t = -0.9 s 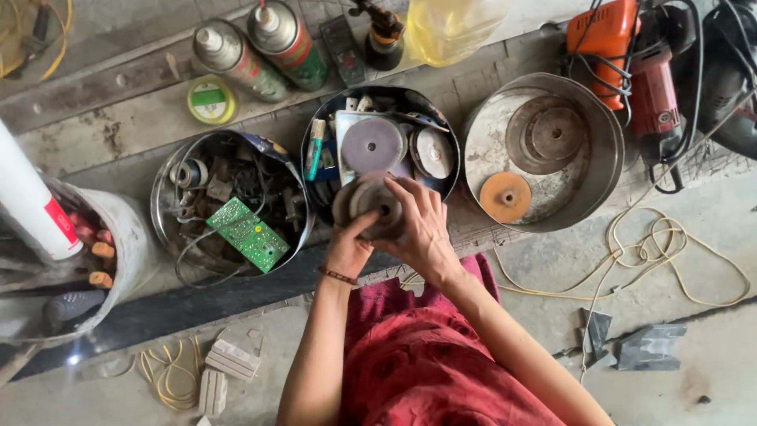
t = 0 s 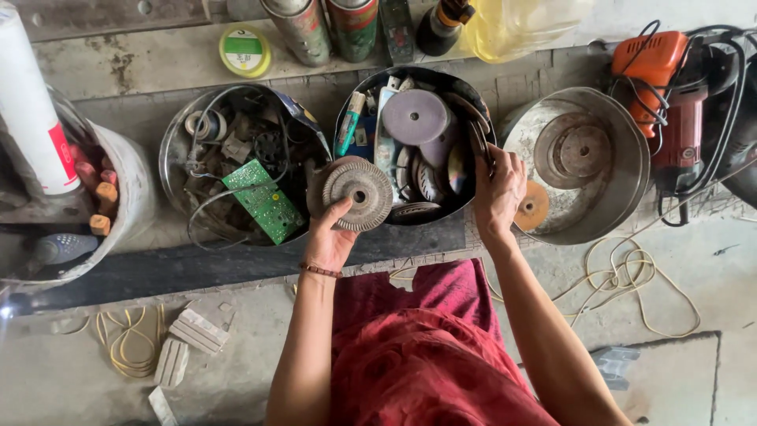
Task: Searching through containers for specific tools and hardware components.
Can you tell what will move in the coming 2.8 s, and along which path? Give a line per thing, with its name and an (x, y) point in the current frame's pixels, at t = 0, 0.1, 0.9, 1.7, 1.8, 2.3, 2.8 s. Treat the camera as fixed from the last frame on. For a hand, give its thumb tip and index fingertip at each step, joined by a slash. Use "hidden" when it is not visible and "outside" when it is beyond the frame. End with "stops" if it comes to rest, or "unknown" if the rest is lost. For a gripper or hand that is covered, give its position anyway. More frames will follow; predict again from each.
stack of grinding discs: (354, 195) (357, 194) (358, 192) (362, 188) (360, 188) (362, 190) (368, 188)
dark brown grinding disc: (479, 144) (483, 146) (365, 190) hidden hidden hidden hidden
whitish-grey grinding disc: hidden hidden (435, 176) (370, 189) (367, 188) (371, 191) (378, 189)
dark disc with yellow label: (457, 169) (457, 169) (457, 169) (457, 169) (467, 159) (483, 151) (489, 172)
left hand: (347, 202)/(333, 166) (350, 201)/(334, 166) (351, 195)/(342, 168) (359, 197)/(342, 165) (357, 196)/(332, 159) (363, 199)/(342, 160) (370, 197)/(348, 157)
right hand: (479, 159)/(487, 149) (489, 158)/(496, 151) (457, 180)/(441, 174) (426, 179)/(432, 163) (449, 173)/(470, 157) (480, 167)/(486, 161) (516, 182)/(509, 179)

